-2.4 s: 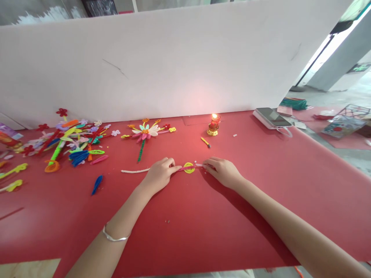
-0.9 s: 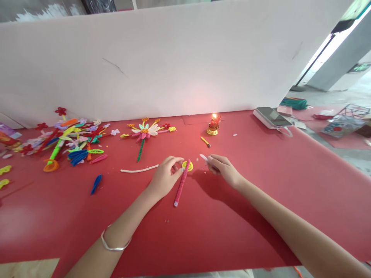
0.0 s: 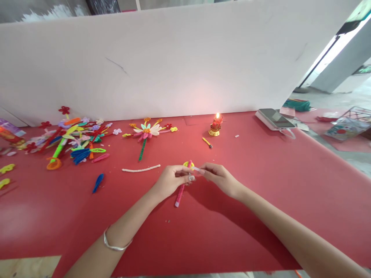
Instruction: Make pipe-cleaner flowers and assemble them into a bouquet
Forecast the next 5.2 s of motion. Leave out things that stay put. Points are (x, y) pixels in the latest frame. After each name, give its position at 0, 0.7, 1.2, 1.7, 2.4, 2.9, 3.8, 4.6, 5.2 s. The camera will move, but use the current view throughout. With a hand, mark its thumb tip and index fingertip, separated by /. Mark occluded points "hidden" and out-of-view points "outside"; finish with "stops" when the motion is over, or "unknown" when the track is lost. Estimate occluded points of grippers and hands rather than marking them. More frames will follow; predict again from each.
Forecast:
translucent glue stick: (197, 170) (234, 137) (224, 142) (220, 145) (218, 146) (216, 148) (238, 111) (247, 108) (234, 112)
pink stem with yellow spiral disc: (181, 191) (181, 191) (181, 191) (185, 175) (184, 175) (182, 178) stops
blue pipe-cleaner petal: (99, 182) (99, 182) (99, 182) (99, 182) (99, 182) (99, 182) (135, 158) (167, 164) (165, 163)
left hand: (196, 178)/(195, 174) (179, 164)/(170, 166) (165, 155)/(169, 152) (186, 178)/(180, 184) (182, 174)/(177, 181) (132, 163)/(131, 161) (134, 152)/(134, 148) (167, 162)/(168, 163) (207, 135)/(200, 120)
right hand: (200, 170)/(201, 177) (235, 139)/(229, 141) (225, 145)/(221, 148) (222, 148)/(218, 151) (221, 149)/(216, 153) (219, 150)/(215, 154) (243, 114)/(244, 111) (242, 111)/(240, 110) (236, 113)/(233, 112)

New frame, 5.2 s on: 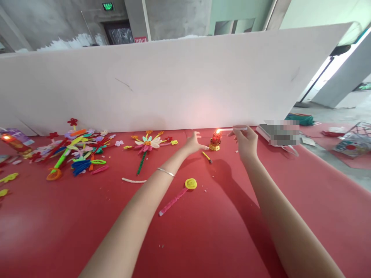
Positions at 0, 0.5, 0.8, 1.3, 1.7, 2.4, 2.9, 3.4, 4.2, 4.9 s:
translucent glue stick: (234, 129) (234, 130) (230, 134) stops
pink stem with yellow spiral disc: (177, 198) (177, 198) (177, 198) (177, 198) (177, 198) (177, 198) (177, 198) (177, 198) (183, 190) (183, 190)
left hand: (208, 150)/(201, 135) (219, 149)/(209, 133) (218, 150)/(208, 134) (217, 151)/(210, 134) (218, 151)/(209, 134) (218, 151)/(208, 135) (203, 151)/(201, 141) (187, 185)/(186, 180) (188, 188)/(187, 186) (188, 188)/(186, 185)
right hand: (236, 130)/(234, 128) (237, 130)/(235, 129) (232, 134)/(229, 133) (231, 135)/(229, 134) (231, 136)/(228, 135) (231, 135)/(229, 134) (236, 132)/(232, 133) (233, 134)/(231, 136) stops

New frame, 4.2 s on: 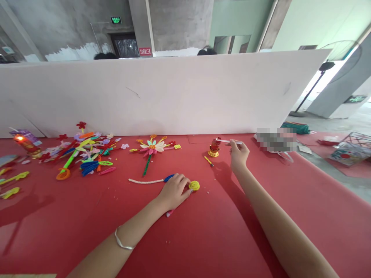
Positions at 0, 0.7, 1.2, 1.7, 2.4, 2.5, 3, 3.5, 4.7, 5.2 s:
translucent glue stick: (228, 141) (229, 142) (229, 142) (231, 144) (207, 173) (208, 172) (203, 178) (202, 183) (203, 184) (223, 165)
blue pipe-cleaner petal: (168, 178) (168, 178) (168, 178) (168, 178) (168, 178) (170, 179) (181, 180) (189, 185) (192, 187) (190, 180)
left hand: (192, 189)/(191, 187) (192, 189)/(190, 187) (192, 189)/(190, 187) (192, 189)/(190, 187) (196, 201)/(196, 186) (184, 187)/(185, 180) (181, 180)/(183, 182) (190, 184)/(192, 191) (191, 186)/(192, 195) (191, 182)/(186, 184)
right hand: (232, 140)/(231, 142) (232, 140)/(231, 142) (232, 140)/(231, 142) (235, 142)/(235, 146) (213, 175)/(212, 173) (214, 175)/(213, 174) (208, 177)/(205, 185) (205, 183)/(207, 191) (212, 184)/(212, 192) (218, 169)/(216, 170)

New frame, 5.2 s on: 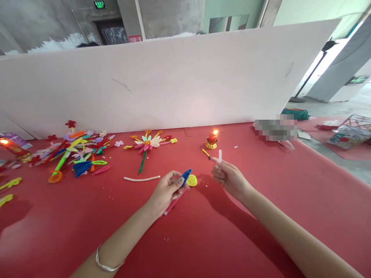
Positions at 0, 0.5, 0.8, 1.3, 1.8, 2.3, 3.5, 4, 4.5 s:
translucent glue stick: (220, 158) (207, 179) (211, 178) (216, 173) (215, 165) (210, 170) (207, 178) stops
pink stem with yellow spiral disc: (180, 195) (180, 195) (180, 195) (180, 195) (186, 187) (184, 192) (185, 196) (186, 195) (186, 193)
blue pipe-cleaner petal: (185, 177) (195, 195) (194, 191) (200, 183) (206, 177) (199, 185) (202, 188) stops
left hand: (187, 178)/(182, 180) (197, 189)/(192, 190) (194, 185)/(190, 183) (196, 186)/(191, 190) (195, 181)/(187, 182) (195, 191)/(191, 195) (196, 194)/(185, 201) (193, 193)/(183, 200) (188, 194)/(184, 200)
right hand: (215, 162)/(214, 164) (196, 193)/(192, 178) (195, 190)/(193, 173) (200, 182)/(201, 171) (204, 177)/(206, 164) (201, 185)/(202, 179) (204, 188)/(201, 190) (201, 189)/(202, 189) (199, 189)/(208, 189)

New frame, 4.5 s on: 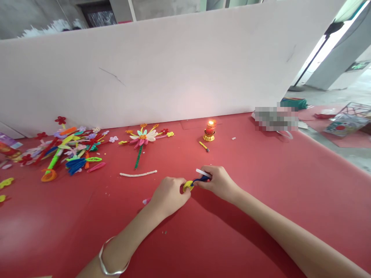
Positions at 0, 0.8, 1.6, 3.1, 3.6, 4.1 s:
translucent glue stick: (203, 173) (203, 178) (202, 174) (210, 159) stops
pink stem with yellow spiral disc: (183, 188) (183, 188) (183, 188) (183, 180) (172, 194) (172, 194)
blue pipe-cleaner petal: (199, 179) (199, 181) (199, 180) (196, 166) (178, 164) (178, 164)
left hand: (185, 188)/(181, 194) (185, 189)/(182, 194) (186, 188)/(182, 195) (187, 179)/(186, 180) (167, 165)/(161, 171) (98, 168)/(96, 169)
right hand: (196, 182)/(205, 182) (197, 182)/(206, 182) (196, 183)/(205, 182) (205, 164)/(207, 159) (207, 167)/(207, 166) (206, 169)/(206, 168)

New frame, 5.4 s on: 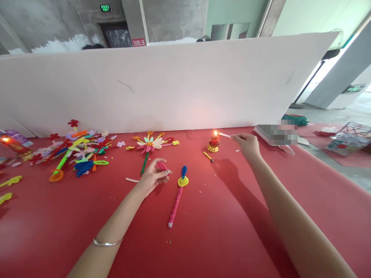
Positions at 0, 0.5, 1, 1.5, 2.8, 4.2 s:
pink pipe-cleaner petal: (163, 168) (168, 175) (171, 177) stops
left hand: (170, 172)/(165, 163) (174, 178)/(168, 175) (177, 182)/(174, 178) stops

